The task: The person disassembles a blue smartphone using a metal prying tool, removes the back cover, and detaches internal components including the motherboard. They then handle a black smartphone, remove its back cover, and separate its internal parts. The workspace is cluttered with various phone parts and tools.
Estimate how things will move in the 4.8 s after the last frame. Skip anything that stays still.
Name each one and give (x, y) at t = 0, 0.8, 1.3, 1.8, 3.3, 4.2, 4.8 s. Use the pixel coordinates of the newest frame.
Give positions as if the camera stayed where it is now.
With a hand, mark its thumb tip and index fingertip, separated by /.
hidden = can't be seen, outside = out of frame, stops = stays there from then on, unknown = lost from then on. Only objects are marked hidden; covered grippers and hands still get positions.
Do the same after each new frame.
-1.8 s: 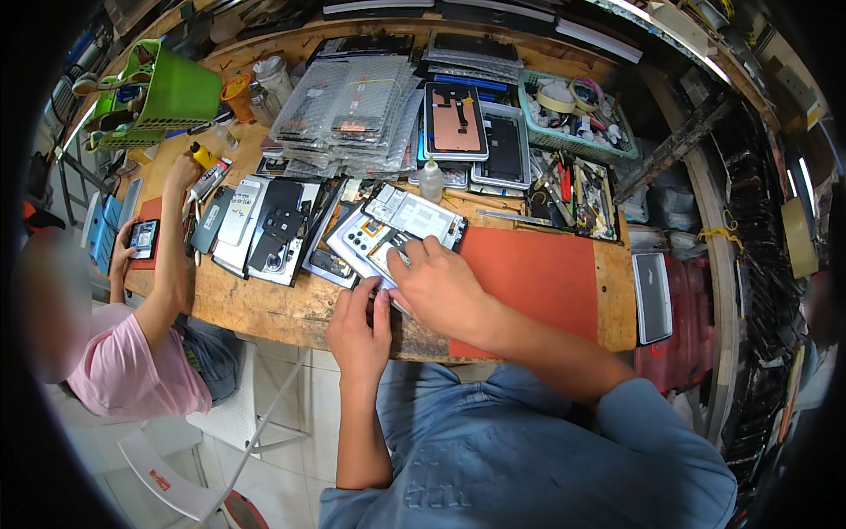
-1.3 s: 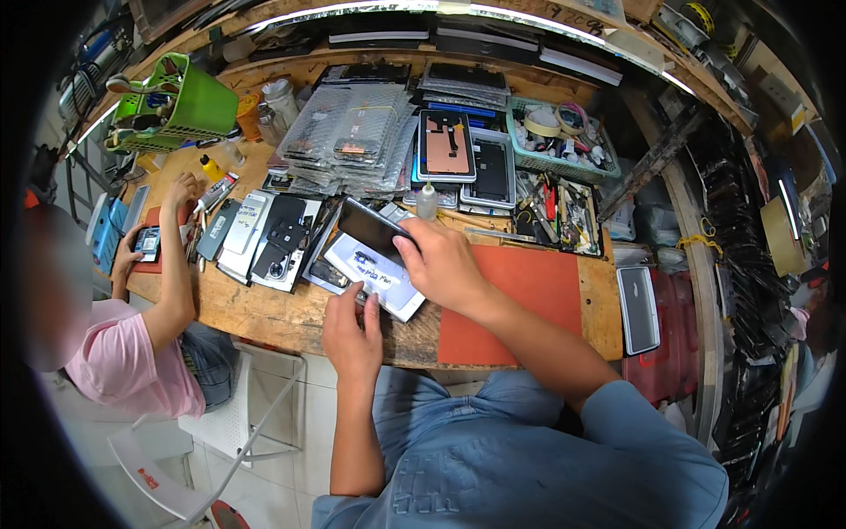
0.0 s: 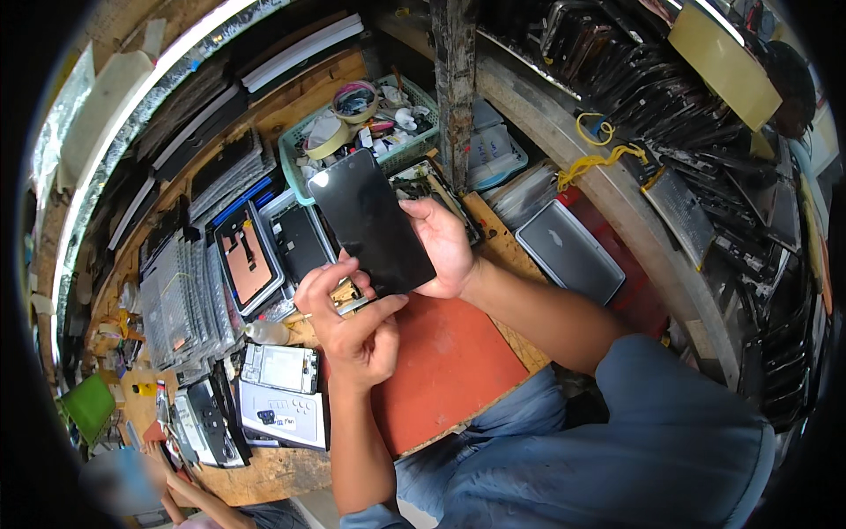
smartphone body with black screen: (373, 222) (360, 252) (326, 271) (324, 280) (327, 246) (315, 310) (319, 284)
blue phone back frame: hidden hidden (326, 271) (324, 280) (325, 228) hidden hidden
left hand: (381, 311)/(391, 293) (324, 286)/(275, 263) (296, 277)/(289, 255) (288, 276)/(283, 254) (335, 274)/(230, 262) (297, 276)/(254, 259) (321, 269)/(284, 264)
right hand: (407, 196)/(348, 218) (400, 232)/(342, 250) (355, 279)/(344, 235) (366, 259)/(342, 269) (365, 253)/(353, 230) (364, 327)/(359, 325) (385, 321)/(383, 317)

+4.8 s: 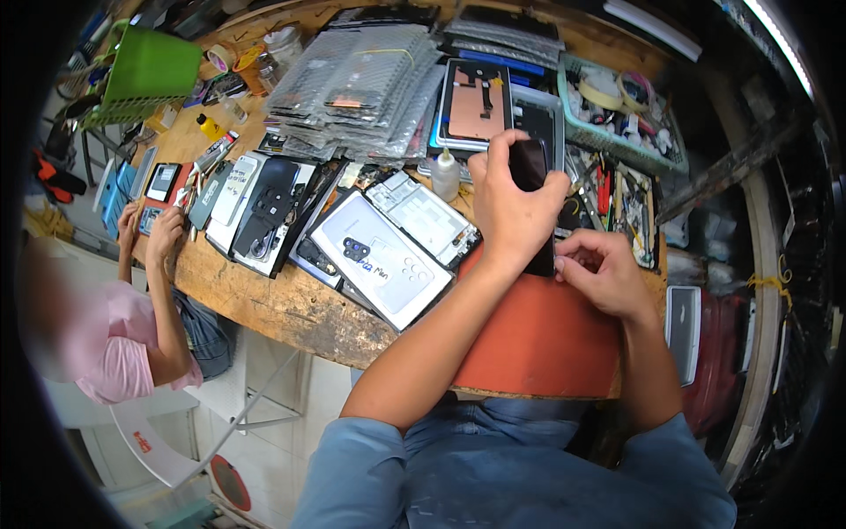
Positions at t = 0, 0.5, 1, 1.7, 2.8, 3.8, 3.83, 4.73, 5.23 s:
smartphone body with black screen: (531, 185) (530, 215) (573, 226) (594, 282) (538, 326) (526, 322) (525, 322) (503, 348) (497, 350)
left hand: (551, 177)/(518, 142) (538, 164)/(507, 137) (582, 226)/(582, 175) (592, 309)/(621, 238) (566, 361)/(596, 315) (545, 325)/(486, 262) (546, 330)/(488, 265) (485, 380)/(449, 313) (449, 333)/(452, 329)
right hand: (555, 264)/(553, 259) (550, 258)/(548, 249) (598, 217)/(597, 188) (607, 291)/(600, 278) (581, 367)/(578, 348) (547, 325)/(549, 317) (546, 323)/(549, 315) (574, 330)/(576, 318) (499, 405)/(531, 351)

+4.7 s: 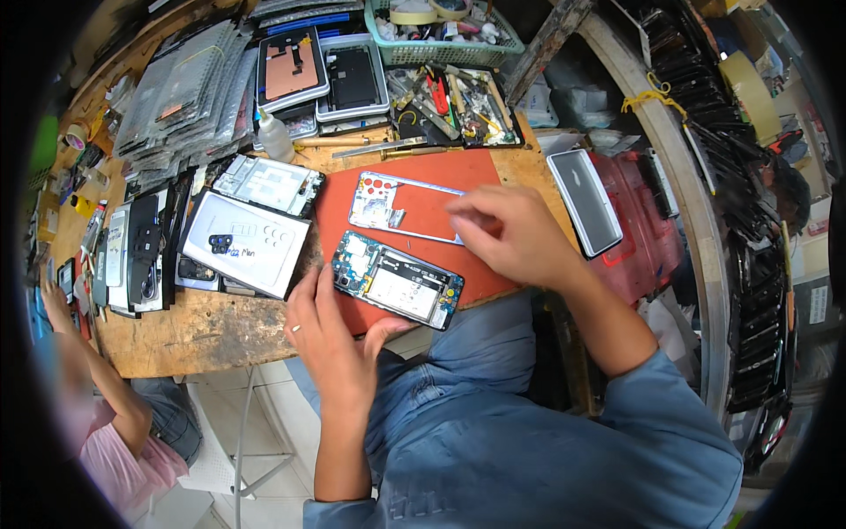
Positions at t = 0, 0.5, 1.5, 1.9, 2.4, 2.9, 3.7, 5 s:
smartphone body with black screen: (398, 279) (391, 283) (398, 289) (397, 291) (390, 279) (386, 285) (390, 291) (381, 286)
black flex ribbon cable: (411, 270) (405, 269) (413, 270) (405, 274) (431, 294) (459, 306) (520, 211) (448, 216)
left hand: (399, 320)/(326, 267) (334, 286)/(333, 279) (350, 266)/(356, 253) (350, 264)/(360, 253) (394, 335)/(399, 319) (449, 336)/(431, 308) (446, 336)/(419, 321) (372, 323)/(353, 301)
right hand: (457, 226)/(454, 215) (429, 340)/(425, 268) (428, 344)/(427, 248) (428, 344)/(426, 250) (435, 324)/(427, 268) (462, 303)/(455, 295) (528, 214)/(517, 230) (391, 266)/(368, 226)

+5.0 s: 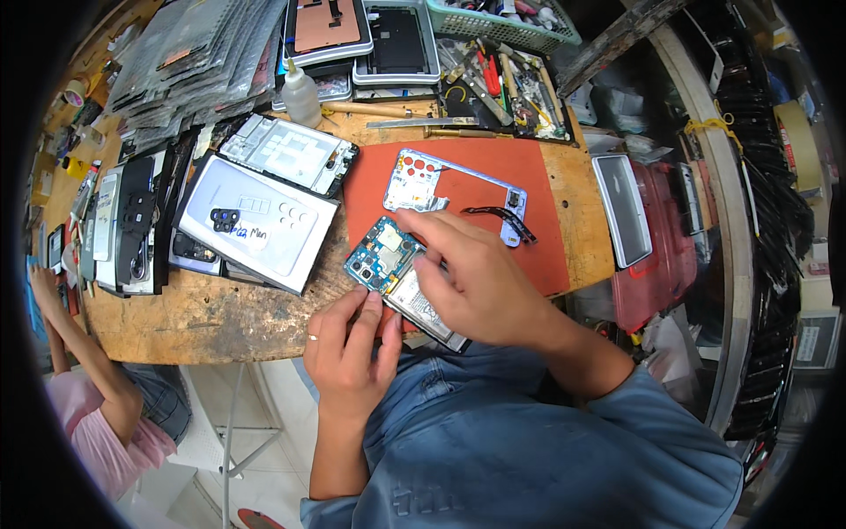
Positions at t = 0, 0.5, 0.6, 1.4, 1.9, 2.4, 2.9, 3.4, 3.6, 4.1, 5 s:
smartphone body with black screen: (410, 282) (413, 282) (413, 282) (410, 285) (407, 285) (400, 292) (411, 283) (416, 278) (416, 281) (406, 292) (386, 267)
blue-green motherboard: (382, 255) (382, 253) (381, 252) (377, 254) (371, 257) (364, 260) (368, 258) (375, 250) (377, 252) (366, 262) (369, 245)
flat metal strip: (420, 123) (420, 123) (420, 123) (420, 123) (420, 123) (420, 123) (420, 123) (404, 106) (412, 108) stops
thin brass-handled tool: (459, 134) (459, 134) (459, 134) (459, 134) (459, 134) (459, 134) (459, 134) (476, 100) (484, 85) hidden hidden
right hand: (425, 261)/(403, 212) (410, 240)/(401, 195) (412, 235)/(399, 192) (432, 247)/(404, 203) (405, 234)/(385, 206) (383, 244)/(374, 212) (471, 173)/(464, 157) (430, 137)/(437, 132) (471, 119)/(474, 103) (385, 281)/(373, 259) (397, 313)/(376, 291)

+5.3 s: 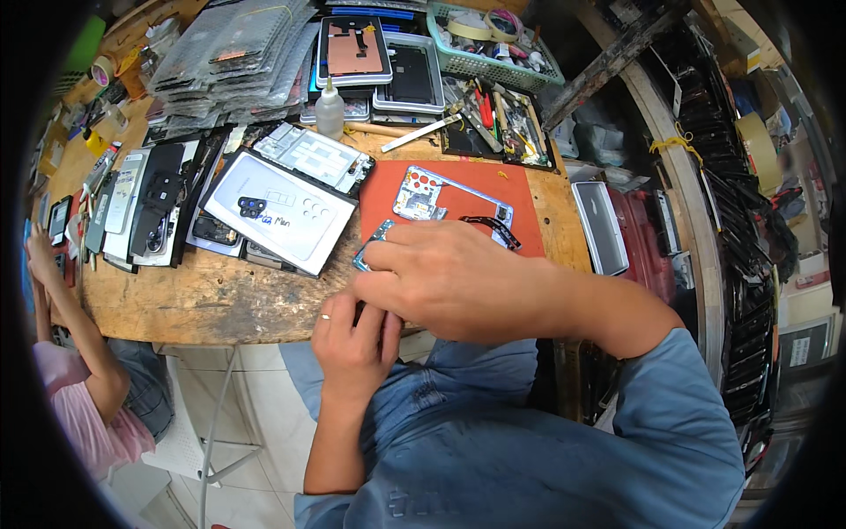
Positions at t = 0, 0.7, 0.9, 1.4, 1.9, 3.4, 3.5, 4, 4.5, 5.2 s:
smartphone body with black screen: (377, 257) (405, 288) (406, 289) (418, 280) (411, 286) (415, 281) (413, 280) (408, 279) (408, 287) (417, 285)
left hand: (389, 311)/(382, 294) (365, 293)/(365, 282) (371, 293)/(366, 281) (367, 294)/(361, 286) (364, 292)/(360, 280) (364, 296)/(369, 282) (359, 300)/(367, 283) (369, 319)/(380, 294) (374, 321)/(383, 289) (360, 314)/(371, 286)
right hand: (397, 304)/(386, 291) (423, 288)/(399, 260) (409, 284)/(381, 259) (435, 190)/(402, 181) (398, 231)/(386, 227) (421, 267)/(405, 249) (421, 269)/(405, 246) (413, 257)/(402, 226) (396, 255)/(395, 227) (386, 237)/(375, 225)

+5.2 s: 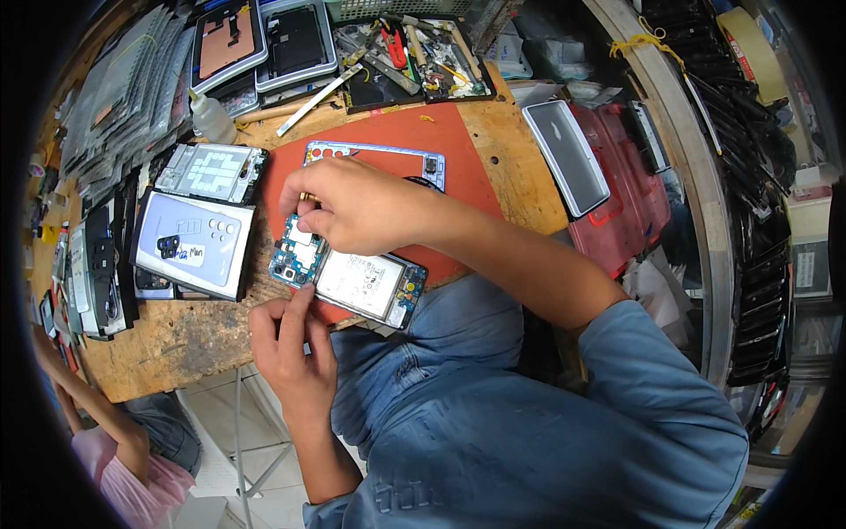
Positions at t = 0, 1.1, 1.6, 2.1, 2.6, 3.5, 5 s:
blue-green motherboard: (299, 251) (350, 271) (360, 278) (364, 287) (366, 295) stops
left hand: (305, 315)/(303, 286) (327, 333)/(331, 298) (307, 329)/(302, 311) (329, 326)/(322, 304) (343, 327)/(332, 304) (348, 331)/(339, 310) (328, 310)/(327, 284)
right hand: (307, 227)/(295, 217) (396, 270)/(370, 250) (398, 276)/(377, 253) (405, 279)/(378, 260) (410, 286)/(389, 275) (406, 276)/(388, 272) (405, 279)/(389, 272)

